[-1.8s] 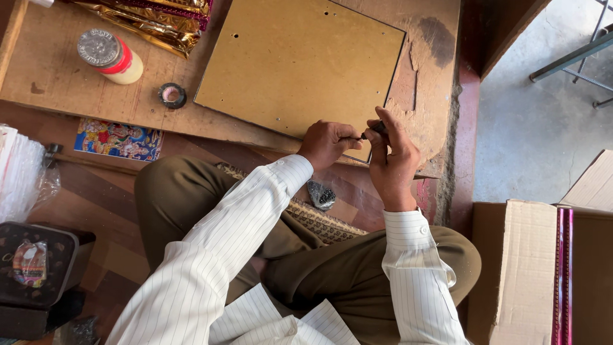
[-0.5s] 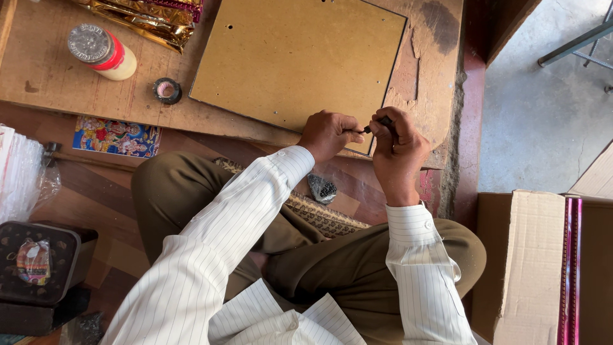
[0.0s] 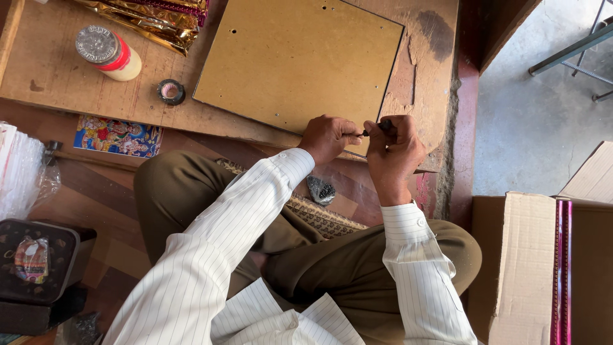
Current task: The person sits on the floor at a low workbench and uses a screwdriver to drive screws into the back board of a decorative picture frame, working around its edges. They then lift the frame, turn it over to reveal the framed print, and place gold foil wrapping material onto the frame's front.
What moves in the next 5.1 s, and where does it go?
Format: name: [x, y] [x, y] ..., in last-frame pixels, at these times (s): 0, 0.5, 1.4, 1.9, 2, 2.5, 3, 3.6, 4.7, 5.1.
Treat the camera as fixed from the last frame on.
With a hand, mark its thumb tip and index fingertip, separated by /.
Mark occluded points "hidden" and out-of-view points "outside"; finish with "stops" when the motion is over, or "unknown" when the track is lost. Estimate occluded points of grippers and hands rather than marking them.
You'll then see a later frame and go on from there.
picture frame with tan back board: [302, 65] [301, 64] [301, 66] [301, 65] [300, 65] [302, 63] [314, 67] [324, 67] [326, 60] [328, 59]
black-handled screwdriver: [374, 129] [373, 128] [375, 129] [376, 127] [378, 125] [371, 158] [430, 98] [379, 198] [370, 204] [358, 181]
left hand: [365, 140]/[363, 133] [364, 138]/[361, 133] [363, 137]/[363, 133] [365, 136]/[365, 130] [365, 135]/[366, 128] [226, 66]/[204, 51] [276, 129]/[249, 110] [309, 143]/[305, 153] [332, 142]/[334, 155] [339, 176]/[334, 173]
right hand: [370, 121]/[384, 126] [378, 123]/[378, 115] [369, 121]/[383, 127] [369, 118]/[385, 127] [378, 117]/[391, 122] [354, 154]/[359, 156] [416, 99]/[419, 88] [337, 192]/[332, 187] [328, 189]/[331, 187] [343, 180]/[345, 177]

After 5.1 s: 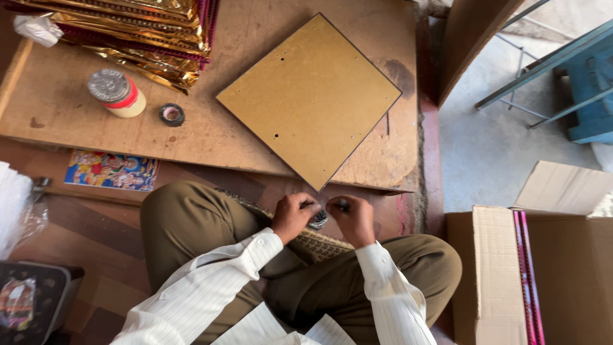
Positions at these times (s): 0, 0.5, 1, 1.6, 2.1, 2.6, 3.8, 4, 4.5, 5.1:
black-handled screwdriver: [343, 205] [339, 217] [355, 212] [356, 211] [354, 209] [348, 184] [348, 180] [346, 181] [342, 180] [377, 165]
left hand: [326, 201]/[321, 199] [317, 199]/[321, 201] [312, 174]/[313, 175] [316, 173]/[315, 174] [312, 177]/[314, 175] [313, 171]/[315, 168] [322, 176]/[323, 175] [321, 174]/[320, 174] [320, 174]/[317, 172] [323, 170]/[325, 164]
right hand: [329, 206]/[330, 202] [329, 208]/[329, 201] [339, 202]/[338, 199] [340, 201]/[338, 197] [346, 197]/[346, 190] [338, 181]/[337, 180] [334, 177]/[336, 174] [331, 179]/[334, 175] [329, 177]/[328, 176] [377, 163]/[405, 144]

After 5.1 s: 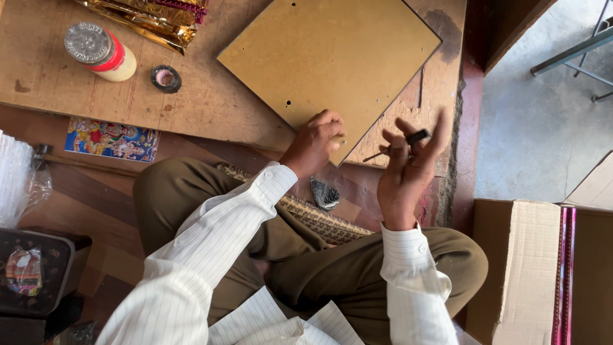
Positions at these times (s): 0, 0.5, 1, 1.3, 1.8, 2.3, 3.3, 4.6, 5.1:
black-handled screwdriver: [402, 144] [388, 106] [382, 109] [383, 107] [381, 112] [377, 114] [372, 120] [375, 121] [378, 124]
left hand: [339, 143]/[341, 137] [363, 130]/[367, 121] [362, 133]/[362, 126] [359, 132]/[362, 125] [356, 132]/[359, 126] [357, 136]/[357, 128] [359, 135]/[357, 128] [363, 135]/[362, 128] [366, 137]/[362, 130]
right hand: [402, 141]/[440, 120] [385, 103]/[403, 74] [379, 106]/[394, 78] [378, 107]/[393, 80] [375, 113]/[390, 88] [373, 116]/[388, 94] [370, 119]/[376, 109] [369, 118]/[383, 113] [368, 117]/[380, 114]

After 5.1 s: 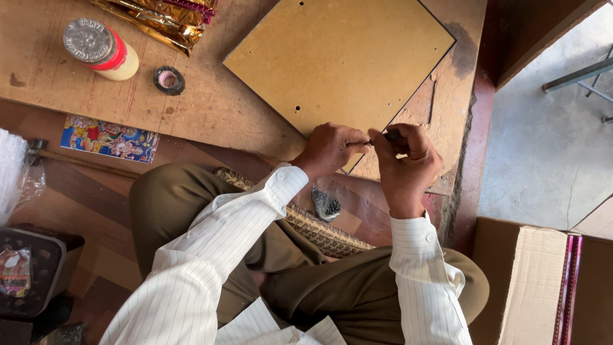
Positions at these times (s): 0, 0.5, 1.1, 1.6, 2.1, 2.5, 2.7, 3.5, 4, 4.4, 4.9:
black-handled screwdriver: [384, 138] [382, 132] [383, 133] [384, 134] [383, 137] [381, 134] [381, 138] [416, 158] [404, 144] [387, 217] [376, 215]
left hand: [370, 149]/[367, 141] [370, 145]/[366, 139] [368, 145]/[367, 139] [369, 144]/[368, 138] [369, 147]/[367, 141] [363, 141]/[371, 138] [367, 146]/[367, 140] [343, 95]/[342, 75] [283, 102]/[263, 72] [311, 148]/[316, 137] [331, 149]/[331, 149]
right hand: [374, 131]/[387, 128] [381, 127]/[391, 120] [380, 124]/[396, 123] [381, 127]/[392, 122] [384, 130]/[387, 125] [379, 135]/[385, 145] [387, 135]/[390, 122] [446, 139]/[445, 129] [390, 148]/[390, 133] [346, 198]/[346, 199] [332, 201]/[335, 200]

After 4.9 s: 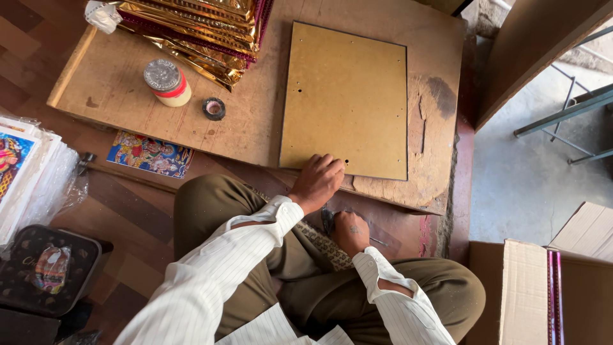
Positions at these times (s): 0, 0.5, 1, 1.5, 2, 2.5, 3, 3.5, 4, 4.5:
black-handled screwdriver: [376, 241] [360, 211] [359, 214] [386, 230] [379, 236] stops
left hand: [338, 176]/[338, 176] [346, 190]/[346, 186] [342, 197]/[343, 199] [341, 162]/[340, 162] [340, 168]/[340, 168] [340, 166]/[340, 166] [342, 166]/[342, 165] [345, 168]/[340, 168] [344, 168]/[339, 167] [347, 167]/[348, 165]
right hand: [336, 227]/[338, 227] [349, 208]/[349, 204] [349, 204]/[350, 199] [347, 200]/[352, 172] [342, 204]/[348, 177] stops

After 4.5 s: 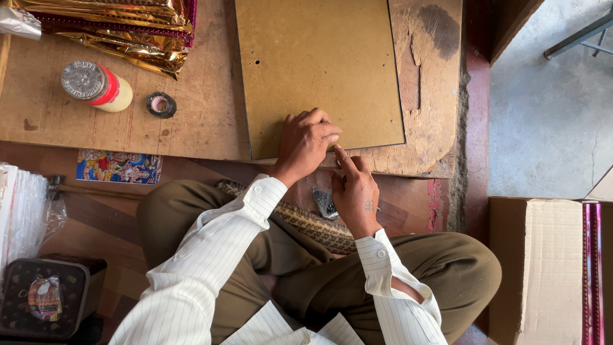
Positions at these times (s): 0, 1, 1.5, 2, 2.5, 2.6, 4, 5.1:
black-handled screwdriver: [378, 209] [376, 210] [377, 210] [375, 174] [371, 129] [366, 129] [356, 126] [362, 130]
right hand: [339, 176]/[336, 146] [333, 176]/[335, 147] [335, 176]/[336, 146] [337, 176]/[340, 146] [370, 121]/[369, 90] [365, 115]/[366, 91] [356, 125]/[361, 91] [352, 127]/[367, 110]

